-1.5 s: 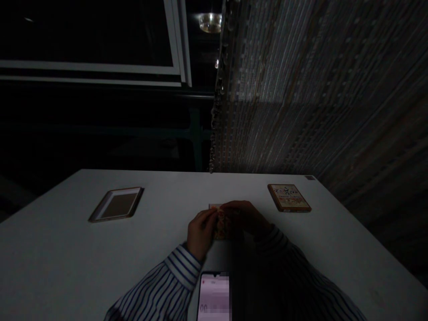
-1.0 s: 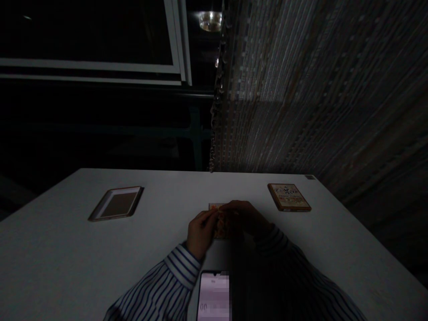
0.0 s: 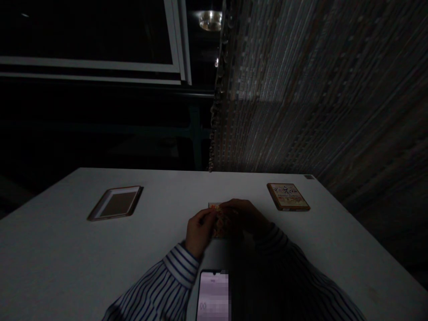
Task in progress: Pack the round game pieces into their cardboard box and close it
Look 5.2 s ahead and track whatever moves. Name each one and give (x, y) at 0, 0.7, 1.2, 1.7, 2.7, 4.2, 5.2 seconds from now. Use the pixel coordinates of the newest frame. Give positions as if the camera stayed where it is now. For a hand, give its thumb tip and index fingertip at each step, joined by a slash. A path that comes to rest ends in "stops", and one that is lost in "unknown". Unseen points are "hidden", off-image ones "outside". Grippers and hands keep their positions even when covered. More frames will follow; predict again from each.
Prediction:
round wooden game piece: (219, 210) (218, 209) (218, 209) (219, 210) (219, 210) (232, 200) (235, 201)
left hand: (216, 213)/(218, 211) (216, 211)/(216, 210) (216, 212)/(216, 210) (216, 212)/(218, 211) (216, 212)/(217, 211) (209, 214)/(209, 209) (209, 215)/(210, 210)
right hand: (224, 214)/(219, 210) (223, 211)/(218, 209) (224, 212)/(219, 209) (224, 211)/(219, 209) (218, 216)/(216, 210) (232, 206)/(231, 197) (236, 205)/(234, 199)

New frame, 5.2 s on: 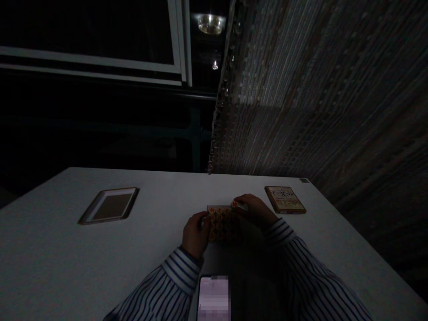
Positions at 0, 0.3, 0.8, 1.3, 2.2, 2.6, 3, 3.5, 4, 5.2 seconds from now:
left hand: (209, 218)/(209, 213) (208, 218)/(209, 213) (208, 218)/(209, 214) (208, 218)/(208, 214) (208, 218)/(208, 215) (208, 218)/(209, 216) (208, 218)/(209, 216) (208, 218)/(209, 216) (208, 218)/(209, 216) (209, 236)/(205, 222)
right hand: (236, 208)/(234, 202) (236, 209)/(234, 204) (236, 211)/(234, 207) (236, 212)/(233, 207) (236, 210)/(233, 206) (236, 211)/(234, 208) (236, 211)/(234, 208) (236, 211)/(233, 209) (236, 211)/(234, 209) (244, 219)/(240, 208)

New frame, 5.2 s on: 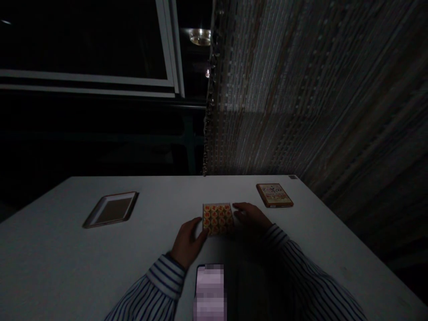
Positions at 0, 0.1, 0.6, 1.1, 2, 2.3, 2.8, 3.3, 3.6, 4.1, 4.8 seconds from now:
shallow box of round game pieces: (218, 219) (218, 220) (218, 220) (218, 219) (218, 219) (218, 220) (217, 219) (214, 216) (212, 215) stops
left hand: (205, 231)/(201, 219) (206, 233)/(201, 219) (209, 237)/(204, 219) (208, 237)/(205, 220) (205, 237)/(205, 222) (205, 237)/(205, 222) (204, 236)/(205, 222) (202, 233)/(202, 220) (200, 231)/(200, 218) (200, 231)/(198, 217) (164, 231)/(161, 220)
right hand: (236, 214)/(233, 205) (234, 209)/(230, 202) (229, 207)/(226, 204) (229, 207)/(226, 204) unknown

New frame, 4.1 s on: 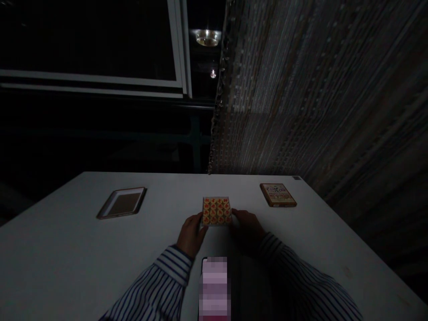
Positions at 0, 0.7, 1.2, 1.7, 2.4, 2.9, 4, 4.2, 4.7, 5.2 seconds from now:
printed cardboard box lid: (123, 202) (123, 202) (123, 202) (123, 202) (123, 201) (123, 201) (132, 184) (137, 187) (157, 200) (178, 211)
left hand: (205, 226)/(203, 212) (172, 224)/(170, 214) (126, 229)/(124, 221) unknown
right hand: (232, 224)/(230, 211) (223, 207)/(222, 196) (180, 210)/(181, 202) (150, 214)/(151, 212) (137, 204)/(142, 208) (139, 205)/(139, 208) (148, 201)/(152, 197) (153, 202)/(158, 198) (187, 199)/(189, 191) (205, 205)/(199, 199)

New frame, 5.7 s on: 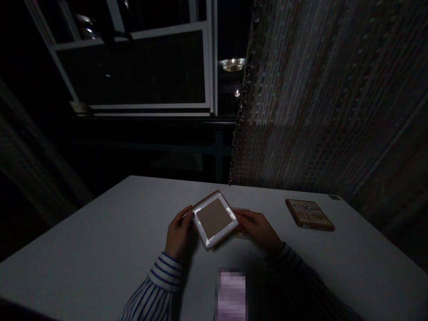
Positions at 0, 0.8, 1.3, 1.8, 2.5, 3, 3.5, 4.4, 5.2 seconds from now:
printed cardboard box lid: (215, 218) (224, 217) (222, 220) (221, 219) (224, 214) (226, 213) (226, 215) (221, 216) (223, 220)
left hand: (192, 213)/(192, 207) (205, 212)/(205, 205) (204, 212)/(205, 207) (204, 212)/(206, 208) (200, 212)/(200, 208) (212, 226)/(207, 207) (210, 223)/(208, 209) (204, 216)/(200, 206) (203, 215)/(203, 209)
right hand: (238, 216)/(230, 214) (244, 213)/(238, 212) (243, 217)/(237, 212) (242, 232)/(234, 211) (246, 221)/(240, 210) (246, 220)/(241, 208) (245, 221)/(241, 207) (244, 220)/(240, 206) (244, 218)/(237, 212)

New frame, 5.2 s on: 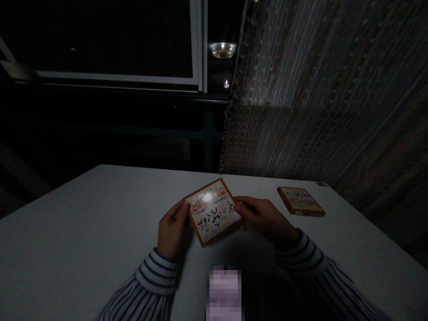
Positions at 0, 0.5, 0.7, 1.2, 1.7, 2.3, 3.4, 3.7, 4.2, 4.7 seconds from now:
printed cardboard box lid: (213, 211) (217, 214) (219, 216) (219, 215) (217, 208) (217, 202) (224, 200) (223, 203) (221, 210) (222, 212)
left hand: (188, 206)/(189, 199) (191, 206)/(191, 200) (192, 206)/(194, 202) (195, 209)/(195, 202) (193, 208)/(193, 202) (196, 210)/(195, 205) (203, 215)/(199, 205) (200, 212)/(194, 200) (199, 212)/(193, 199) (198, 211)/(195, 202)
right hand: (238, 208)/(229, 201) (239, 206)/(231, 202) (240, 206)/(231, 204) (241, 204)/(233, 204) (244, 198)/(238, 193) (245, 198)/(238, 191) (245, 196)/(244, 184) (245, 199)/(242, 184) (243, 201)/(236, 187) (243, 201)/(237, 187)

